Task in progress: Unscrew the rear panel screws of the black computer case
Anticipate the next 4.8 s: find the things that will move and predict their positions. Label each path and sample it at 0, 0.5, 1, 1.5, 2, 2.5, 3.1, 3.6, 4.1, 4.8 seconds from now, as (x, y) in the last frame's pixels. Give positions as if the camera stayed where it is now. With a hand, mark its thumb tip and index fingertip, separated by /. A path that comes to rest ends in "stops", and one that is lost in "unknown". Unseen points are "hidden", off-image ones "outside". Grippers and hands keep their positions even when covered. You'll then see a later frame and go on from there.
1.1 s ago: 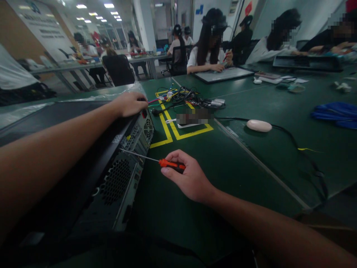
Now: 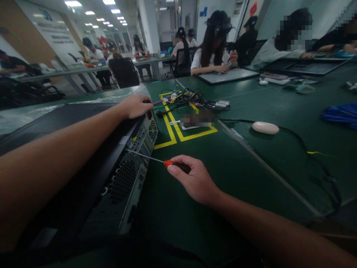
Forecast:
left hand: (152, 108)/(153, 108) (152, 108)/(153, 108) (152, 109)/(154, 109) (151, 108)/(154, 108) (152, 109)/(154, 108) (151, 108)/(154, 107) (151, 109)/(154, 105) (152, 113)/(158, 102) (121, 127)/(128, 103) (89, 239)/(118, 181)

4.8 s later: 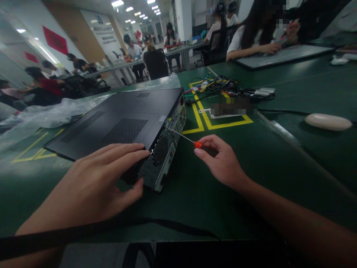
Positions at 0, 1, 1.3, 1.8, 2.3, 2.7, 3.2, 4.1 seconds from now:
orange and black screwdriver: (195, 144) (194, 145) (194, 145) (197, 150) (198, 152) (201, 147) (197, 139) (212, 142)
left hand: (141, 183)/(158, 151) (138, 167)/(139, 176) (144, 171)/(142, 180) (150, 167)/(143, 139) (148, 169)/(138, 139) (145, 166)/(144, 141) (146, 163)/(146, 142) (142, 162)/(144, 142)
right hand: (194, 150)/(196, 146) (193, 152)/(196, 147) (193, 152)/(196, 147) (192, 164)/(196, 162) (187, 167)/(199, 165) (182, 170)/(198, 162) (174, 161)/(192, 153) (191, 158)/(207, 157)

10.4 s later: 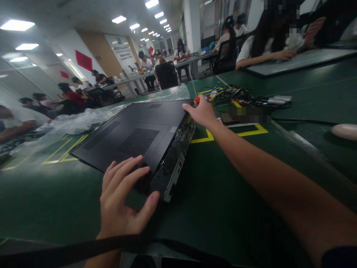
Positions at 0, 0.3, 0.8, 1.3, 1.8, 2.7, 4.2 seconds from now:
orange and black screwdriver: (197, 98) (199, 98) (196, 100) (193, 98) (190, 96) (185, 103) (191, 100)
left hand: (149, 184)/(147, 171) (146, 180)/(149, 170) (150, 171)/(143, 156) (145, 170)/(146, 156) (129, 165)/(132, 155) (139, 170)/(140, 162) (81, 140)/(73, 141)

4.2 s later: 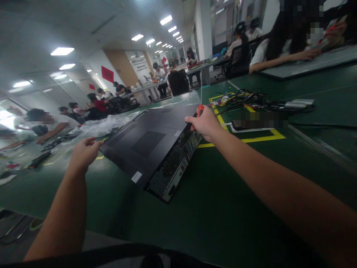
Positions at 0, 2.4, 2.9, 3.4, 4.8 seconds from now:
orange and black screwdriver: (201, 106) (193, 107) (194, 109) (193, 110) (197, 111)
right hand: (185, 118)/(191, 111) (182, 121)/(187, 117) stops

